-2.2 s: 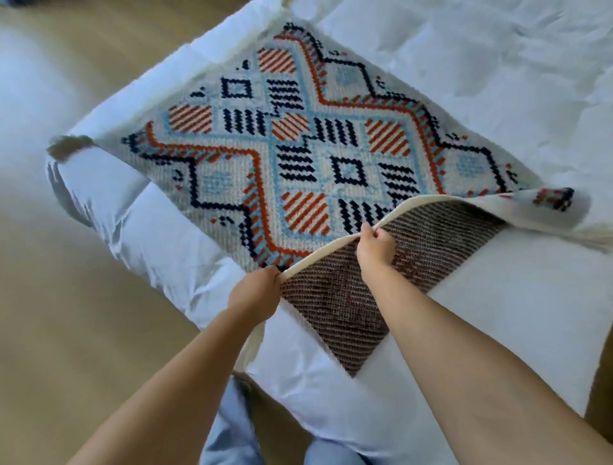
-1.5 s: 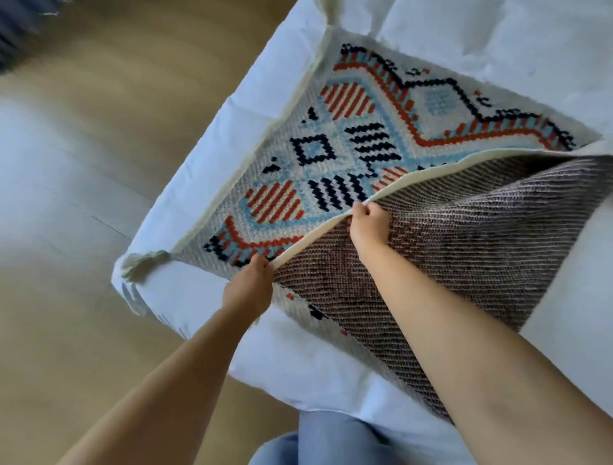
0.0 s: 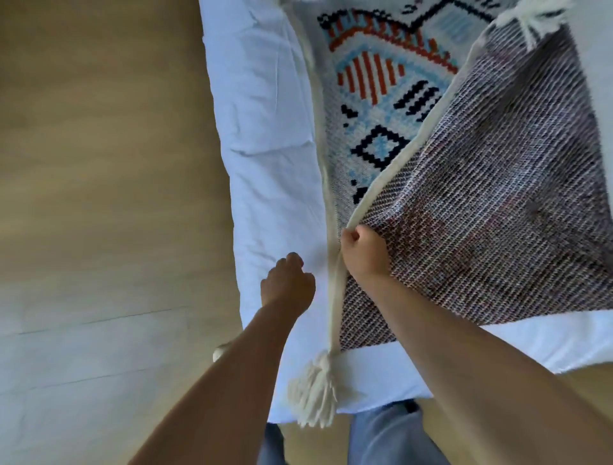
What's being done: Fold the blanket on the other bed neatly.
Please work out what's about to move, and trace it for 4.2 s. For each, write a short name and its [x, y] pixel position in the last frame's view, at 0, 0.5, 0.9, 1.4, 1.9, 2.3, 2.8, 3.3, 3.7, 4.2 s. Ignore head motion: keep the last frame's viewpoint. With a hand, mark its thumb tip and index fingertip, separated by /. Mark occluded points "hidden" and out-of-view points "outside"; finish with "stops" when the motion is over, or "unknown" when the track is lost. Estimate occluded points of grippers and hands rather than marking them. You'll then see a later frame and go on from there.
patterned knit blanket with tassels: [455, 177] [429, 171] [453, 157] [464, 137] [451, 139] [453, 124] [451, 131] [447, 131] [449, 97] [419, 54]
left hand: [300, 271]/[298, 261] [292, 188]/[301, 182] [375, 106]/[392, 105] [453, 57]/[478, 54] [465, 35]/[477, 28] [457, 44]/[485, 36] [460, 35]/[473, 26] [451, 37]/[454, 34] [349, 19]/[348, 18] [265, 13]/[267, 12]
right hand: [345, 228]/[348, 244] [348, 210]/[346, 223] [400, 132]/[398, 142] [443, 92]/[446, 103] [443, 91]/[443, 98] [432, 79]/[430, 88] [428, 84]/[428, 93] [433, 89]/[434, 92] [360, 71]/[368, 71] [310, 66]/[312, 69]

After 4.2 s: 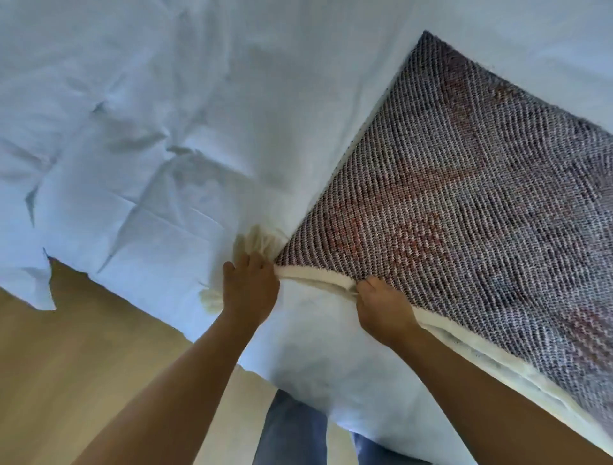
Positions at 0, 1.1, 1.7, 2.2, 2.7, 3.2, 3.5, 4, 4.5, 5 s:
patterned knit blanket with tassels: [479, 221] [516, 246] [525, 233] [587, 258] [573, 236] [485, 202] [442, 183] [437, 185] [434, 202] [435, 205]
left hand: [262, 290]/[260, 285] [414, 326]/[417, 318] outside/[606, 342] outside outside [463, 163]/[453, 168] [369, 136]/[363, 144] [349, 206]/[334, 204] [285, 243]/[287, 247] [313, 247]/[309, 221]
right hand: [362, 295]/[356, 289] [463, 361]/[460, 352] outside outside outside [427, 217]/[438, 225] [340, 193]/[346, 201] [329, 236]/[345, 237] [270, 292]/[274, 284] [340, 290]/[344, 273]

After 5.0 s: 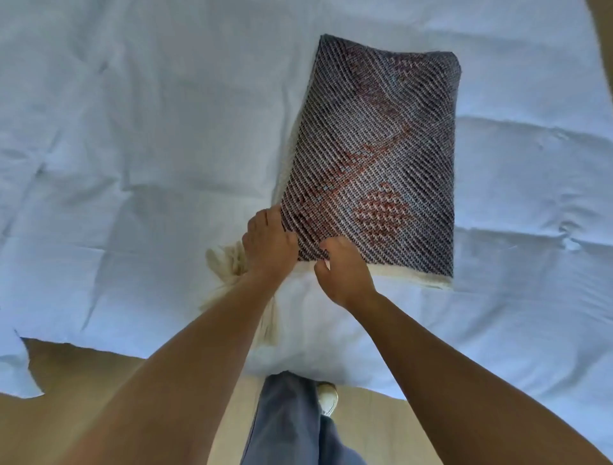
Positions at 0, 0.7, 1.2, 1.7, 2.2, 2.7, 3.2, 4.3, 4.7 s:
patterned knit blanket with tassels: [374, 158] [370, 154] [372, 136] [372, 146] [373, 144] [376, 158] [384, 186] [368, 207] [365, 206]
left hand: [285, 229]/[275, 209] [366, 130]/[361, 109] [359, 102]/[342, 79] [362, 66]/[339, 62] [368, 65]/[344, 57] [347, 77]/[332, 59] [306, 175]/[316, 157] [418, 201]/[412, 172] [470, 216]/[419, 170]
right hand: [321, 257]/[320, 243] [371, 135]/[378, 117] [393, 109]/[400, 101] [405, 81]/[418, 75] [402, 79]/[429, 83] [447, 78]/[460, 70] [461, 219]/[462, 196] [475, 182]/[464, 201] [448, 158]/[428, 176]

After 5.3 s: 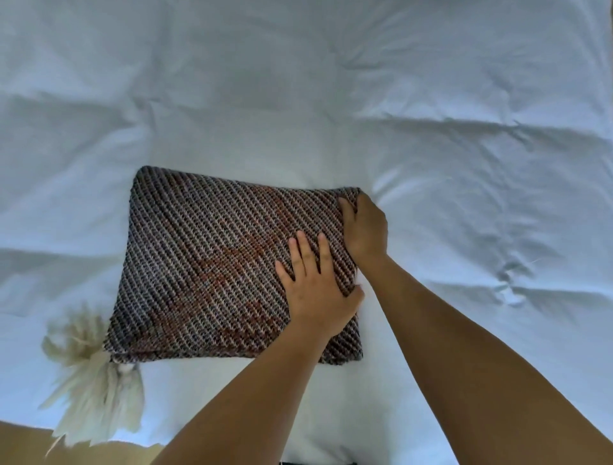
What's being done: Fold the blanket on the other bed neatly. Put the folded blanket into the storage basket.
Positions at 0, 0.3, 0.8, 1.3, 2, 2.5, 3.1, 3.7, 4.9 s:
patterned knit blanket with tassels: [239, 268] [243, 268] [242, 266] [239, 266] [233, 269] [242, 279] outside outside hidden
left hand: [359, 277]/[317, 229] [285, 237]/[277, 198] [210, 223]/[182, 185] [191, 286]/[181, 253] [163, 264]/[156, 242] [190, 283]/[183, 248] outside unknown
right hand: [343, 194]/[346, 203] [295, 212]/[305, 183] [277, 233]/[293, 199] [215, 259]/[236, 224] [264, 274]/[317, 242] [302, 282]/[335, 274] outside unknown

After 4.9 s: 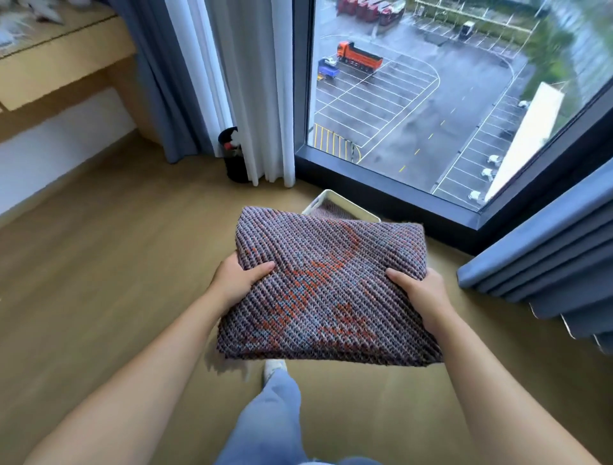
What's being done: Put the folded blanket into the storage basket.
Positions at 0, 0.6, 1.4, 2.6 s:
patterned knit blanket with tassels: [330, 288] [365, 181] [360, 203] [342, 223]
left hand: [274, 262]/[262, 253] [334, 155]/[329, 154] [338, 191]/[336, 187] [326, 224]/[334, 204]
right hand: [385, 269]/[393, 265] [401, 182]/[411, 189] [377, 213]/[385, 217] [346, 237]/[360, 218]

